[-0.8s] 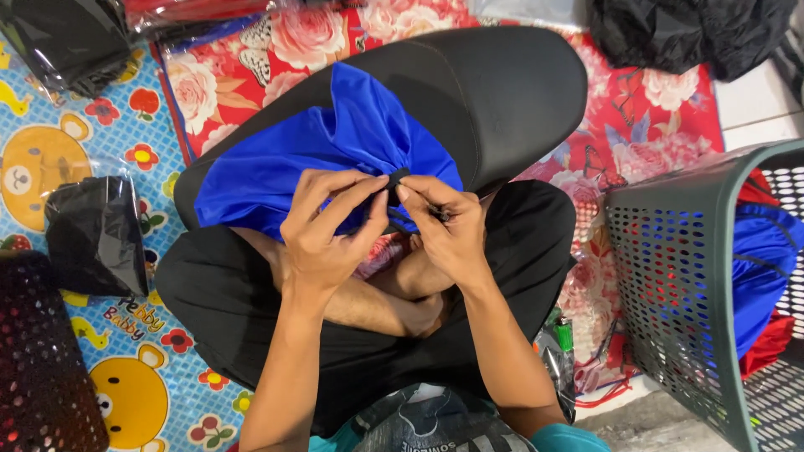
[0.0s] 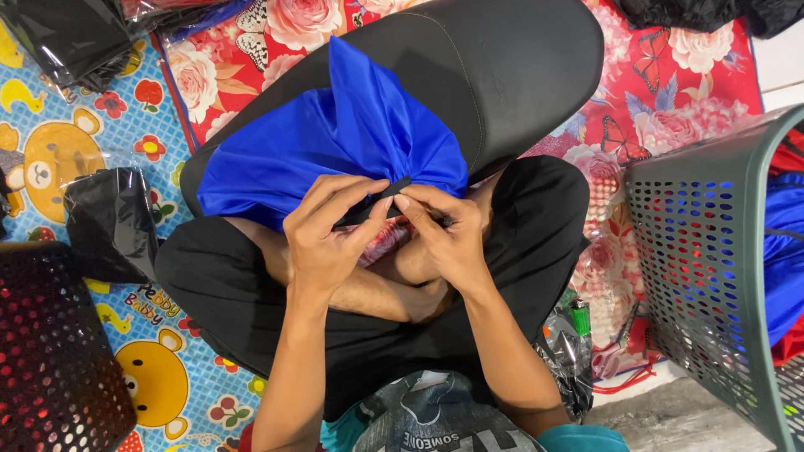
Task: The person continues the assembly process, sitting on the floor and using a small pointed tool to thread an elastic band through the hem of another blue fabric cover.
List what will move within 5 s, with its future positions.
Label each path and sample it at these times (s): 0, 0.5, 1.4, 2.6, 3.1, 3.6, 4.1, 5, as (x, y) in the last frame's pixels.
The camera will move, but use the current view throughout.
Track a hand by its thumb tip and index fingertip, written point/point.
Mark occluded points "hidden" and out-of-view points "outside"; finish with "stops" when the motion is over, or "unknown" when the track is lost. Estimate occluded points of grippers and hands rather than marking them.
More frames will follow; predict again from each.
blue fabric cover with black elastic hem: (333, 144) (345, 143) (359, 139) (361, 141) (365, 142) (344, 171) (343, 222) (314, 267)
small black thread snips: (438, 218) (437, 225) (440, 219) (439, 217) (452, 214) (623, 245) (602, 257) (535, 296)
left hand: (385, 192)/(385, 183) (401, 203)/(400, 202) (420, 204)/(421, 204) (425, 205)/(424, 206) (426, 204)/(428, 206) (419, 224)/(419, 224) (401, 296)/(396, 297) (348, 235)/(361, 252)
right hand: (398, 200)/(396, 193) (437, 230)/(438, 197) (435, 224)/(444, 202) (434, 220)/(438, 202) (448, 217)/(454, 201) (609, 243)/(637, 245) (443, 287)/(447, 285) (451, 266)/(467, 281)

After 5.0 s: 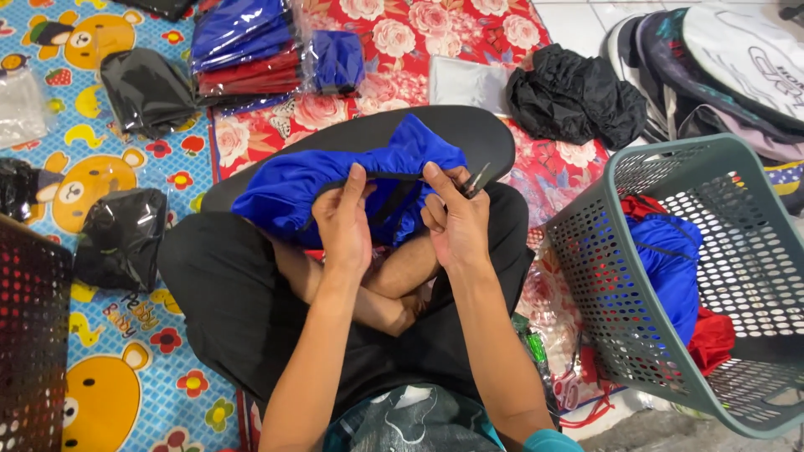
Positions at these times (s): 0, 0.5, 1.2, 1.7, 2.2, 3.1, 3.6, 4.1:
blue fabric cover with black elastic hem: (339, 180) (375, 142) (373, 162) (379, 162) (401, 153) (402, 158) (392, 164) (377, 173)
small black thread snips: (475, 182) (507, 173) (464, 188) (443, 216) (444, 211) (453, 210) (455, 192) (451, 188)
left hand: (360, 171)/(367, 185) (418, 168)/(378, 125) (409, 173)/(386, 154) (402, 179)/(399, 169) (411, 176)/(410, 170) (402, 188)/(403, 183) (397, 320)/(398, 302) (389, 277)/(389, 272)
right hand: (426, 167)/(435, 177) (459, 145)/(465, 162) (419, 177)/(424, 174) (411, 198)/(413, 196) (413, 195)/(415, 189) (417, 197)/(418, 195) (426, 189)/(435, 187) (419, 192)/(433, 188)

